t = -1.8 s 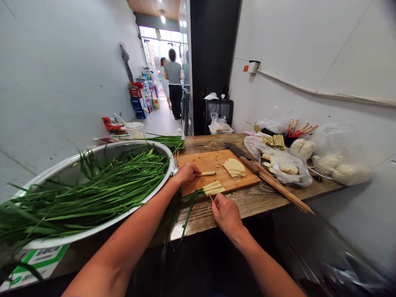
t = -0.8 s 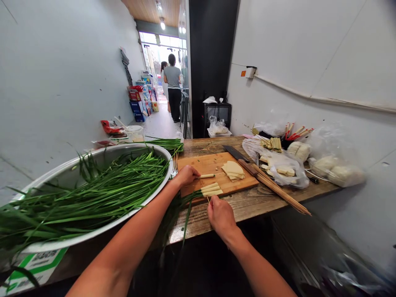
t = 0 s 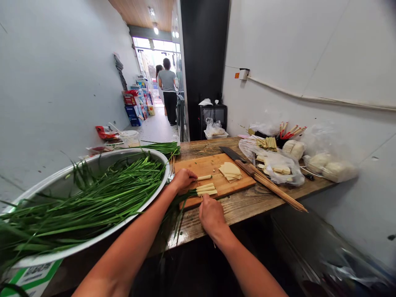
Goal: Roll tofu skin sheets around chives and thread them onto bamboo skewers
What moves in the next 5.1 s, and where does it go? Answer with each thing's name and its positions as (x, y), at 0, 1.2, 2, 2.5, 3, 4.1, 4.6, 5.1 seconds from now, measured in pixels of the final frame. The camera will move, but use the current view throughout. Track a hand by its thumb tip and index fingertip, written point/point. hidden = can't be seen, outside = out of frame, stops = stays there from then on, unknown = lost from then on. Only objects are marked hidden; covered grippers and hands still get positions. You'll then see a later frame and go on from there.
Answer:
row of tofu skin chive rolls: (206, 190) (204, 182) stops
bamboo skewer: (209, 221) (212, 209) (229, 209) stops
left hand: (195, 179)/(198, 179) (197, 182)/(200, 181) (187, 221)/(192, 208) unknown
right hand: (205, 204)/(203, 203) (215, 187)/(217, 190) (223, 180)/(220, 183) (208, 198)/(205, 200) (308, 202)/(300, 202) (318, 214)/(309, 211) unknown

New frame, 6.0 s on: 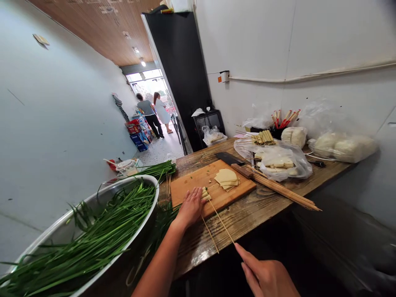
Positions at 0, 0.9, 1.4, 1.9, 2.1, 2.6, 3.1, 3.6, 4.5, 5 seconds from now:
right hand: (246, 264)/(234, 245) (242, 260)/(231, 244) (241, 259)/(230, 243) (240, 259)/(231, 244) (240, 260)/(229, 243) (240, 260)/(230, 244) (239, 259)/(229, 243) (239, 255)/(228, 243) (230, 250)/(222, 252) (227, 245)/(221, 251)

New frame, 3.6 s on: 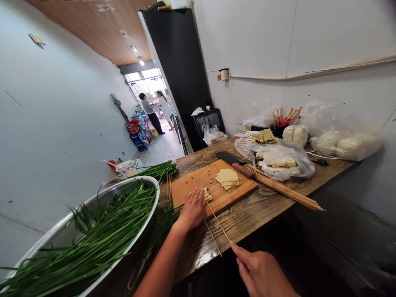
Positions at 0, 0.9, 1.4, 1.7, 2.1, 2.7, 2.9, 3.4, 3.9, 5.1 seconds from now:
bamboo skewer: (220, 224) (217, 223) (217, 223) (217, 223) (233, 260) (232, 252) (231, 252) (230, 250) (228, 249) (216, 229)
right hand: (243, 259)/(230, 245) (234, 254)/(225, 255) (230, 248)/(224, 254) (232, 249)/(221, 233) (214, 217)/(210, 211) (210, 214)/(208, 215) (209, 212)/(208, 213) unknown

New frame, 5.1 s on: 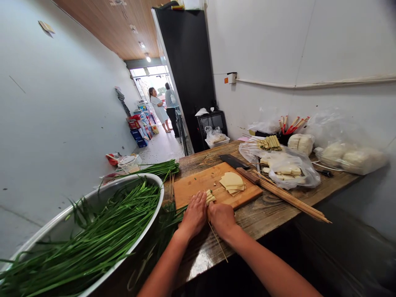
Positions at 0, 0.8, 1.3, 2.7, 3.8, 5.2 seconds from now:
row of tofu skin chive rolls: (210, 196) (210, 197) (211, 197) (211, 196) (210, 198) (196, 209)
bamboo skewer: (220, 233) (218, 217) (216, 214) (222, 226) stops
cleaver with wooden handle: (238, 165) (238, 165) (238, 165) (222, 179) (218, 197) (201, 220)
left hand: (206, 204)/(207, 194) (209, 203)/(209, 192) (210, 204)/(210, 192) (210, 199)/(213, 195) (209, 200)/(214, 199) (195, 214)/(197, 209)
right hand: (212, 207)/(211, 209) (222, 223)/(217, 222) (221, 216)/(218, 219) (235, 188)/(234, 185) (230, 209)/(233, 211) (215, 234)/(217, 232)

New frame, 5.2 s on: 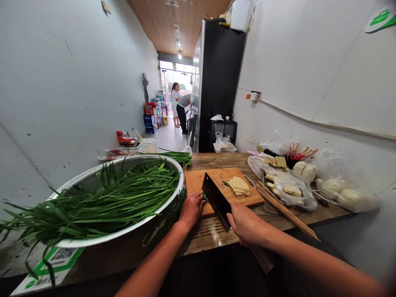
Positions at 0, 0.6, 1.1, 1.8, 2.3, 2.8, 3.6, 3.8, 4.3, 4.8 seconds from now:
row of tofu skin chive rolls: (203, 199) (205, 198) (212, 194) (212, 194) (212, 194) (212, 194) (214, 196) hidden hidden hidden
cleaver with wooden handle: (218, 202) (211, 203) (226, 194) (239, 165) (222, 168) stops
left hand: (204, 201)/(206, 198) (204, 202)/(206, 201) (190, 200)/(191, 202) (188, 198)/(189, 195) (198, 205)/(202, 201) (203, 209)/(206, 201) (225, 203)/(229, 193) unknown
right hand: (229, 215)/(229, 216) (221, 215)/(222, 217) (241, 211)/(238, 209) (247, 179)/(248, 172) (234, 175)/(229, 166) (233, 180)/(237, 188) (222, 216)/(220, 225) (222, 216)/(221, 226) (224, 218)/(222, 233) (225, 223)/(224, 238)

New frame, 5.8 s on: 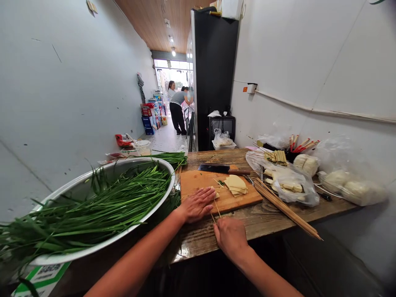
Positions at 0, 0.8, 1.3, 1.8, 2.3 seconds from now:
row of tofu skin chive rolls: (213, 196) (212, 196) (212, 196) (209, 196) (206, 190)
bamboo skewer: (213, 219) (214, 223) (215, 224) (217, 227) (213, 218)
left hand: (213, 208)/(218, 195) (213, 211)/(218, 195) (213, 211)/(218, 196) (203, 209)/(203, 221) (215, 230)/(221, 224)
right hand: (215, 225)/(218, 231) (219, 231)/(219, 238) (220, 233)/(220, 241) (225, 234)/(225, 245) (230, 244)/(224, 247)

